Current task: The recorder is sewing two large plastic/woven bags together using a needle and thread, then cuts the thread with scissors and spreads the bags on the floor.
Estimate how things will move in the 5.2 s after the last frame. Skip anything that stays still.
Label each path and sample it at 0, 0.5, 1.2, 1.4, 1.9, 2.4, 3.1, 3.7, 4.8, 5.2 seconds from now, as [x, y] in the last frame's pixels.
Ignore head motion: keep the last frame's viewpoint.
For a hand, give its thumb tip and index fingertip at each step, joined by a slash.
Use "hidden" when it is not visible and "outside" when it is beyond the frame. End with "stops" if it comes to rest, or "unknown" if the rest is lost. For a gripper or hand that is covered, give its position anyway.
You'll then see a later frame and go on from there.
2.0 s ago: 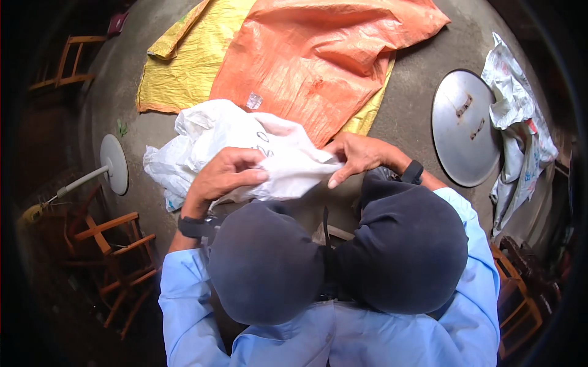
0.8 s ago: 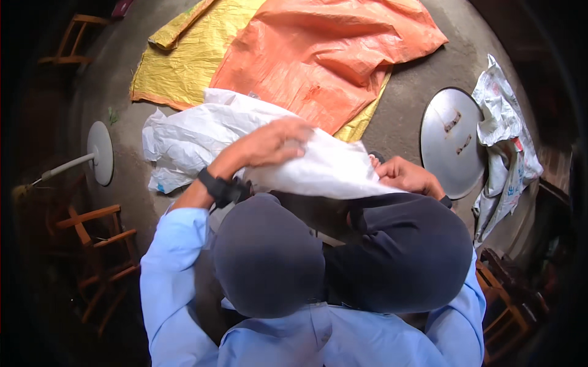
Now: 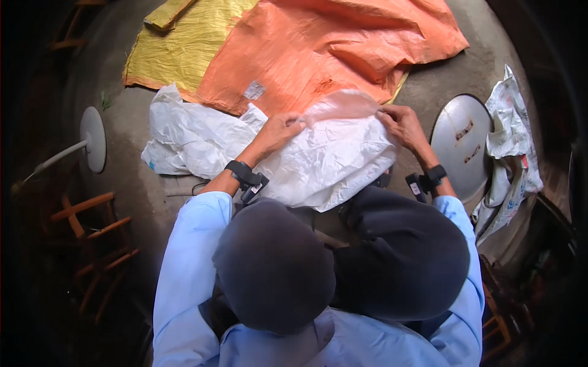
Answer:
white woven sack with black handwriting: [276, 156] [280, 151] [284, 149] [283, 151] [285, 151] [286, 149] [288, 149] [287, 152] [286, 144] [296, 128]
left hand: [306, 127]/[309, 128] [316, 127]/[316, 127] [315, 119]/[313, 124] [315, 119]/[316, 123] [314, 117]/[316, 121] [315, 117]/[315, 120] [312, 120]/[313, 123] [309, 120]/[311, 123] [309, 113]/[310, 116] [290, 80]/[295, 80]
right hand: [381, 116]/[381, 115] [353, 98]/[363, 101] [349, 82]/[352, 85] [349, 81]/[352, 83] [350, 76]/[353, 76] [348, 72]/[348, 73] [347, 74]/[349, 75] [345, 77]/[349, 80] [354, 69]/[357, 74] [418, 35]/[412, 39]

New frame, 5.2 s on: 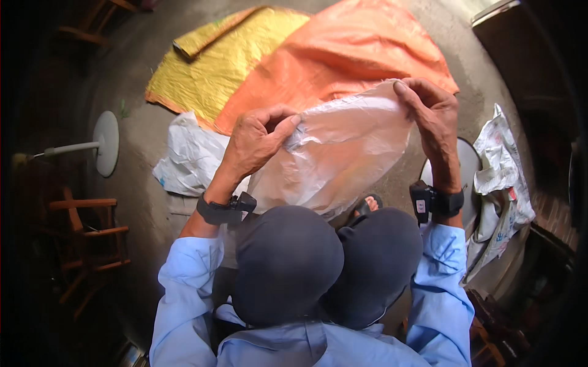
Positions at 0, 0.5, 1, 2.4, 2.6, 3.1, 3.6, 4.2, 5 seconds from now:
white woven sack with black handwriting: [299, 161] [239, 269] [211, 323] [220, 332] [211, 354] outside [265, 347] [254, 347] outside
left hand: [297, 121]/[300, 122] [237, 108]/[252, 97] [80, 110]/[200, 33] unknown
right hand: [398, 86]/[395, 89] [374, 350]/outside [239, 347]/outside unknown

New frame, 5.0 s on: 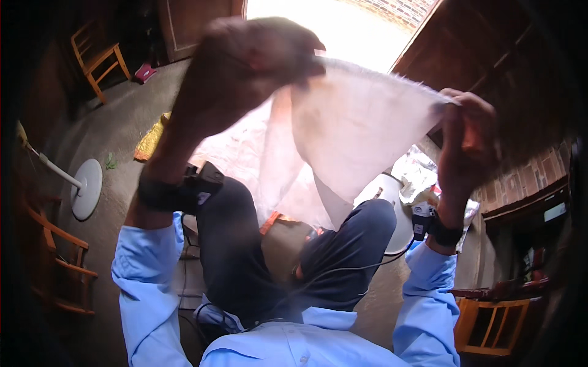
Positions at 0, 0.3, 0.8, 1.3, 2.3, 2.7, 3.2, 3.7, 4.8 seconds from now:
white woven sack with black handwriting: [299, 147] [306, 150] [285, 163] [279, 167] [225, 190] [203, 164] [211, 150] [257, 169] [260, 161]
left hand: [303, 70]/[310, 48] [301, 81]/[301, 67] [277, 95]/[279, 82] [255, 117]/[254, 110] [141, 52]/[153, 36] outside outside [313, 46]/[313, 36] [295, 13]/[293, 11]
right hand: [451, 107]/[456, 98] [435, 105]/[435, 105] [410, 80]/[411, 75] [395, 78]/[400, 75] [307, 161]/[306, 153] [276, 203]/[279, 192] [301, 251]/[305, 239] [291, 79]/[302, 88] [307, 142]/[307, 141]

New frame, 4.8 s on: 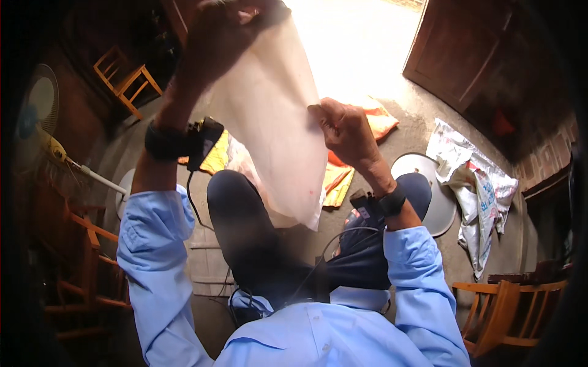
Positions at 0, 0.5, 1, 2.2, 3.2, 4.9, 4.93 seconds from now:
white woven sack with black handwriting: [276, 133] [246, 127] [229, 122] [274, 138] [291, 144] [352, 123] [353, 128]
left hand: [275, 11]/[275, 9] [123, 4]/outside unknown
right hand: [318, 115]/[318, 115] [307, 118]/[317, 120] [355, 120]/[362, 119] [331, 140]/[332, 178] [353, 150]/[360, 179] [434, 111]/[439, 105] [435, 115]/[443, 113]

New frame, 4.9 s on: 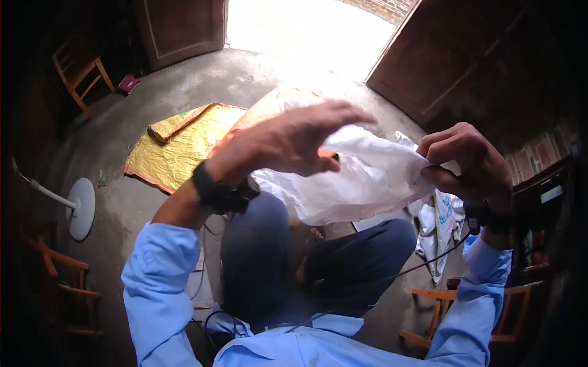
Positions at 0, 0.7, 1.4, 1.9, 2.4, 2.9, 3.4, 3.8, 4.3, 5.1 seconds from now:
white woven sack with black handwriting: [340, 176] [362, 163] [388, 118] [331, 188] [318, 239] [315, 242] [334, 229] [338, 225] [344, 230] [350, 230]
left hand: [339, 164]/[369, 127] [312, 102]/[313, 99] outside [241, 216]/[250, 209] [248, 304]/[243, 263] [237, 304]/[235, 292] [203, 216]/[208, 214] [197, 199]/[202, 194] [170, 220]/[174, 203] [155, 213]/[165, 195]
right hand: [432, 174]/[440, 172] [499, 156]/[496, 159] [537, 163]/[539, 162] [478, 239]/[474, 238] [469, 273]/[466, 270] [470, 269]/[466, 268] [457, 269]/[456, 265] [441, 277]/[441, 273] [434, 284]/[436, 277] [439, 283]/[439, 276]

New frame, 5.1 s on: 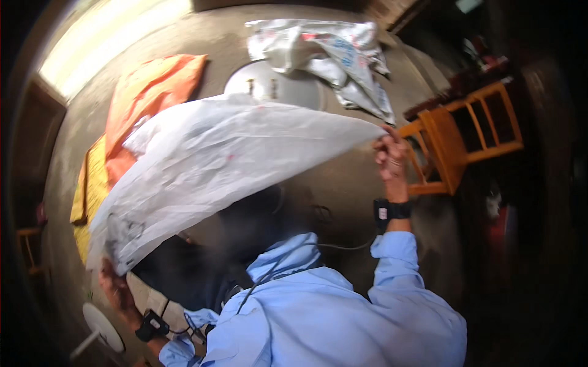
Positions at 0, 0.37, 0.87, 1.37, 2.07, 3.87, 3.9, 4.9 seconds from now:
white woven sack with black handwriting: [216, 156] [191, 167] [153, 133] [78, 98] [162, 142] [166, 144] [166, 145] [159, 148]
left hand: [103, 279]/[102, 258] [113, 260]/[118, 258] [63, 176]/[69, 173] unknown
right hand: [385, 135]/[381, 127] [398, 122]/[388, 115] [310, 23]/[301, 20] outside [259, 103]/[257, 100] [259, 121]/[263, 114] [259, 121]/[262, 114] [263, 120]/[266, 119]

